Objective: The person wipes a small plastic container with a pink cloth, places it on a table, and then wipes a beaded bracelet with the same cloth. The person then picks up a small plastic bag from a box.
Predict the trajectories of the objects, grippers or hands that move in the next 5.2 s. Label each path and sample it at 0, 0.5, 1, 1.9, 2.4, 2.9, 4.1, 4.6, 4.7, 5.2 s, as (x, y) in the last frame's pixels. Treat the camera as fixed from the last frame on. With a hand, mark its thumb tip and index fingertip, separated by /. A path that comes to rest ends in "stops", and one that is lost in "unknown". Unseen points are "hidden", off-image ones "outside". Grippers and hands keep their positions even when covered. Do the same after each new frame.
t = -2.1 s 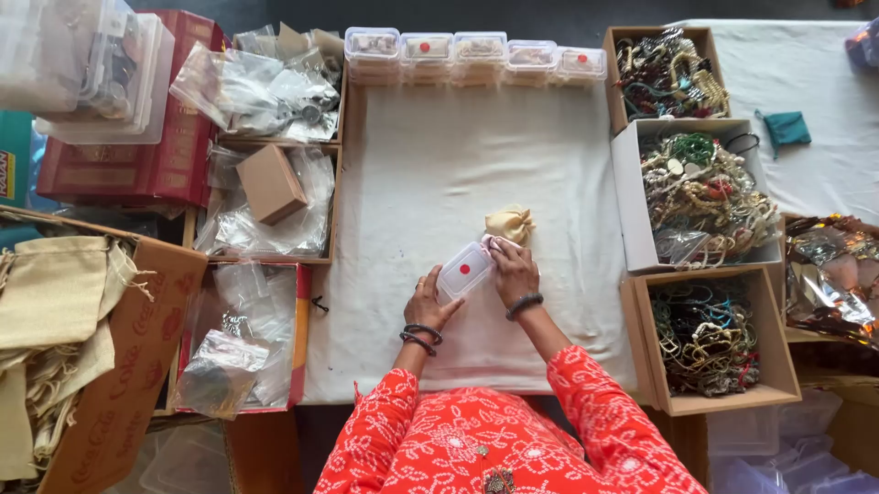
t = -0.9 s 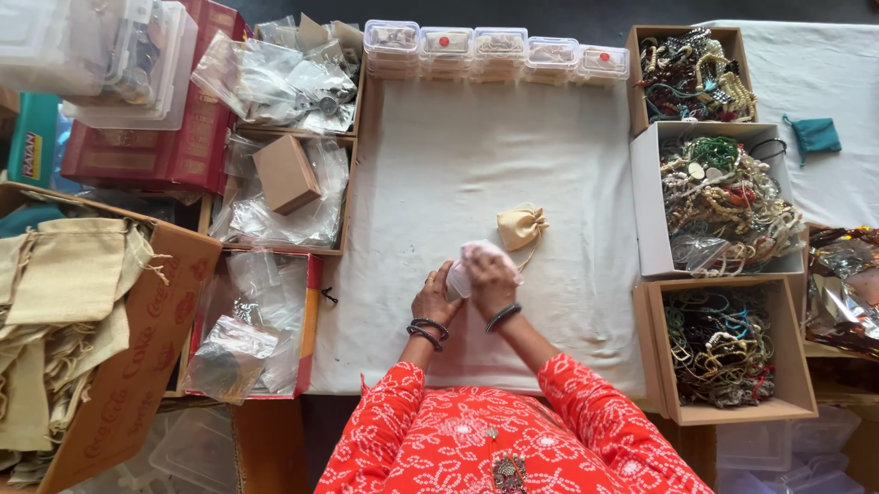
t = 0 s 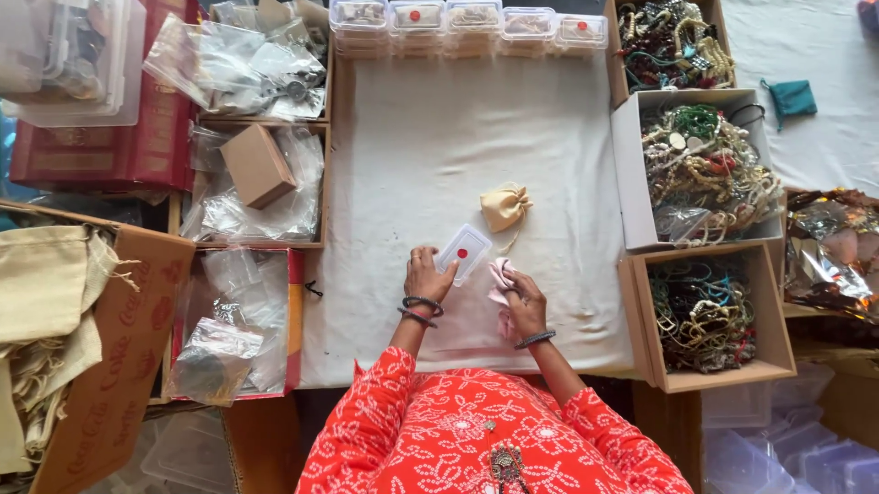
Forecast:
small clear plastic container with red dot: (461, 254) (463, 263) (440, 259) (459, 265) (448, 257) (453, 250) (450, 262) (465, 278) (466, 284) (461, 275)
pink cloth: (501, 291) (492, 290) (481, 301) (482, 268) (478, 273) (490, 285) (459, 302) (546, 266) stops
left hand: (457, 264)/(434, 249) (448, 251)/(449, 250) (424, 250)/(432, 246) (442, 253)/(455, 259) (438, 256)/(446, 251) (435, 253)/(447, 246) (433, 255)/(446, 249) (454, 261)/(458, 267) (452, 257)/(460, 269) (454, 288)/(432, 251)
right hand: (508, 291)/(501, 273) (491, 284)/(485, 262) (479, 307)/(472, 290) (485, 272)/(480, 249) (484, 286)/(479, 264) (494, 297)/(486, 277) (462, 300)/(458, 281) (484, 305)/(484, 250) (476, 313)/(468, 260) (469, 296)/(468, 266)

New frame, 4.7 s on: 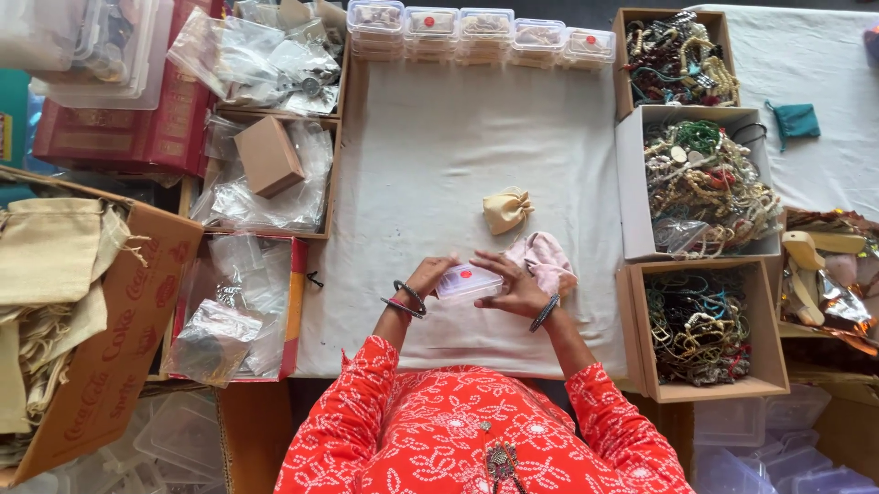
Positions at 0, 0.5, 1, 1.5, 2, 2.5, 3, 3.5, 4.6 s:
small clear plastic container with red dot: (467, 281) (462, 273) (471, 278) (451, 245) (446, 241) (441, 239) (439, 240) (448, 235) (456, 255)
pink cloth: (544, 261) (544, 261) (544, 261) (530, 263) (530, 254) (445, 223) (426, 222) (446, 251) (438, 271)
left hand: (455, 255)/(462, 268) (455, 284)/(436, 248) (424, 259)/(438, 244) (430, 227)/(438, 225) (448, 270)/(413, 229) (451, 274)/(420, 233) (451, 275)/(420, 235) (452, 275)/(420, 232) (420, 252)/(451, 246)
right hand: (475, 310)/(470, 257) (469, 293)/(469, 265) (501, 243)/(492, 255) (534, 251)/(561, 224) (534, 262)/(538, 246) (450, 233)/(446, 215) (435, 230)/(434, 215) (460, 259)/(451, 252) (440, 294)/(430, 278)

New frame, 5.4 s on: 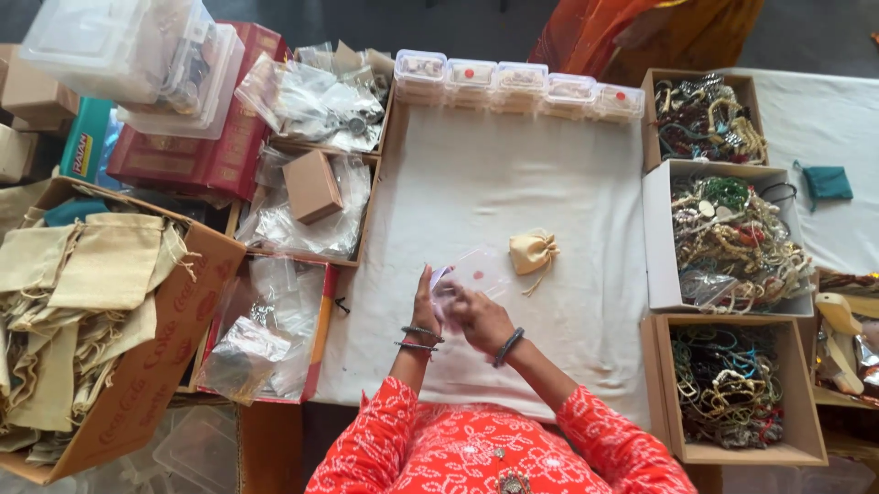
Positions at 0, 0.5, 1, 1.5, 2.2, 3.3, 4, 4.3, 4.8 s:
small clear plastic container with red dot: (467, 280) (463, 274) (480, 279) (487, 271) (489, 275) (483, 284) (461, 273) (489, 270) (470, 272)
pink cloth: (448, 298) (456, 290) (476, 321) (471, 312) (470, 317) (471, 316) (465, 319) (489, 284) (482, 335)
left hand: (425, 267)/(454, 267) (434, 263)/(456, 268) (444, 275)/(465, 271) (453, 279)/(465, 259) (462, 286)/(483, 267) (469, 295)/(475, 283) (451, 274)/(453, 259) (479, 280)/(479, 268) (458, 278)/(457, 260)
right hand: (450, 319)/(440, 309) (468, 304)/(458, 289) (465, 307)/(451, 300) (465, 296)/(462, 279) (471, 300)/(466, 282) (463, 330)/(463, 312) (480, 324)/(467, 311) (490, 292)/(487, 281) (479, 315)/(469, 302)

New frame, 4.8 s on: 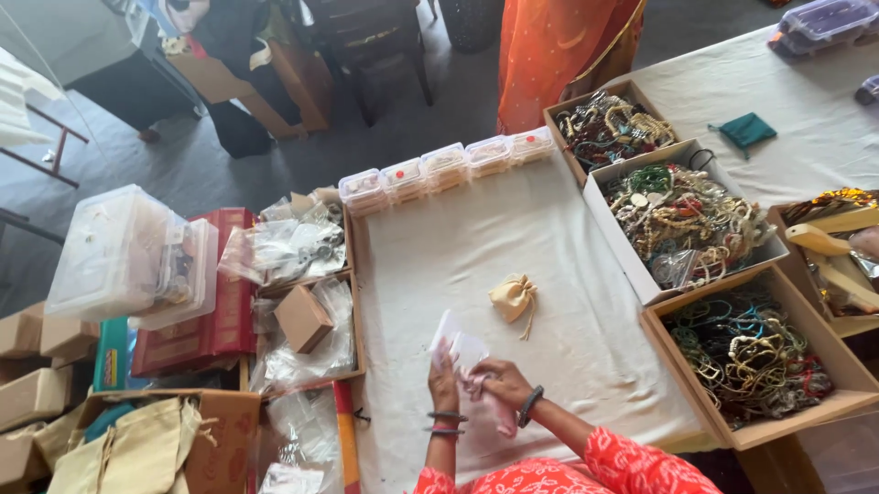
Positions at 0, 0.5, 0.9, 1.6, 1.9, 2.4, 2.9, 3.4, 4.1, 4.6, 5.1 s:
pink cloth: (492, 401) (464, 355) (464, 350) (479, 336) (477, 333) (472, 352) (482, 401) (499, 381) (468, 356) (482, 393) (484, 350)
left hand: (447, 354)/(441, 337) (435, 360)/(450, 342) (436, 362)/(453, 343) (426, 358)/(444, 340) (437, 350)/(456, 334) (443, 354)/(460, 339) (439, 352)/(456, 337) (445, 344)/(452, 330) (447, 349)/(455, 338) (452, 346)/(457, 334) (471, 349)/(467, 340)
right hand: (481, 381)/(468, 373) (462, 354)/(454, 344) (465, 346)/(456, 332) (494, 344)/(473, 332) (477, 337)/(474, 322) (480, 335)/(472, 319) (465, 378)/(447, 355) (482, 368)/(482, 343) (462, 362)/(466, 349) (472, 371)/(460, 355) (483, 357)/(480, 345)

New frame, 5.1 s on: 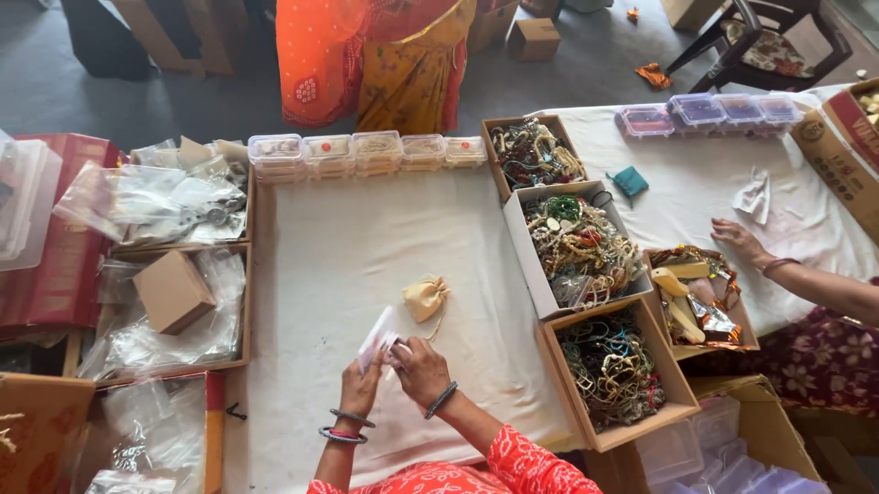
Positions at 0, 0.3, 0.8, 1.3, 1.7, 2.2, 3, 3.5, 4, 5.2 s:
small clear plastic container with red dot: (379, 339) (378, 339) (366, 335) (355, 350) (363, 349) (368, 353) (355, 347) (363, 345) (359, 346) (384, 348)
pink cloth: (397, 355) (402, 413) (402, 386) (444, 335) (386, 392) (393, 383) (381, 396) (372, 386) (394, 434) (426, 370)
left hand: (380, 353)/(376, 341) (376, 348)/(376, 337) (369, 346)/(372, 333) (350, 352)/(341, 335) (361, 358)/(365, 336) (367, 362)/(368, 341) (351, 354)/(358, 334) (359, 347)/(363, 338) (352, 345)/(355, 332) (363, 332)/(382, 320)
right hand: (395, 362)/(394, 350) (383, 381)/(380, 373) (387, 358)/(388, 338) (453, 332)/(456, 309) (392, 369)/(384, 348) (385, 368)/(391, 346) (376, 375)/(372, 354) (377, 390)/(369, 390) (372, 396)/(367, 389) (429, 321)/(409, 316)

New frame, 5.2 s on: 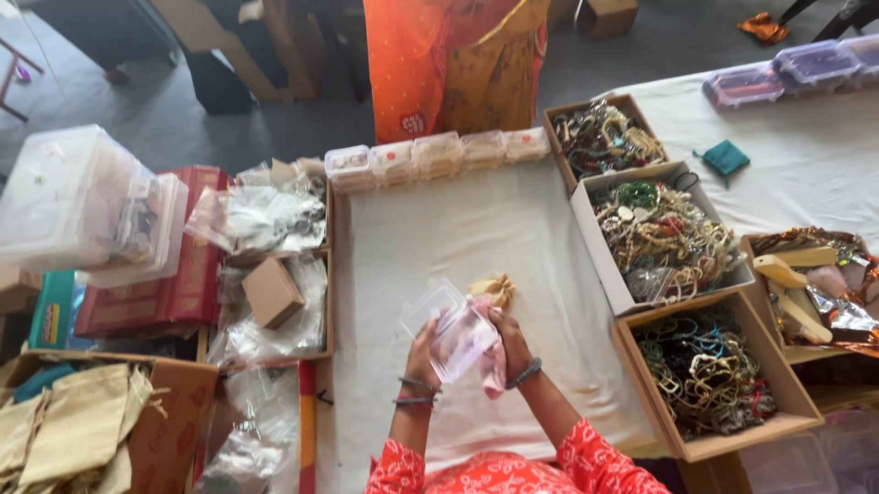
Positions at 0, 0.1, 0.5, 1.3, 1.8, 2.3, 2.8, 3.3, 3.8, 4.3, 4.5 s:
small clear plastic container with red dot: (450, 333) (458, 332) (454, 339) (434, 335) (449, 333) (439, 320) (450, 333) (459, 351) (461, 349) (442, 358) (444, 354)
pink cloth: (490, 354) (499, 362) (498, 358) (465, 360) (464, 346) (471, 330) (473, 313) (495, 392) (487, 406) (547, 355) (579, 314)
left hand: (431, 319)/(449, 309) (440, 320)/(455, 308) (440, 325)/(448, 311) (414, 338)/(438, 327) (449, 339)/(466, 334) (437, 332)/(449, 322) (454, 344)/(462, 333) (455, 347)/(454, 344) (461, 353)/(462, 348) (435, 349)/(437, 342) (436, 344)/(436, 340)
right hand: (490, 307)/(472, 303) (490, 310)/(469, 305) (491, 323)/(479, 308) (464, 351)/(463, 327) (455, 374)/(445, 357) (474, 342)/(469, 323) (475, 310)/(471, 289) (490, 330)/(465, 335) (472, 357)/(460, 355) (550, 315)/(539, 315) (567, 324)/(576, 308)

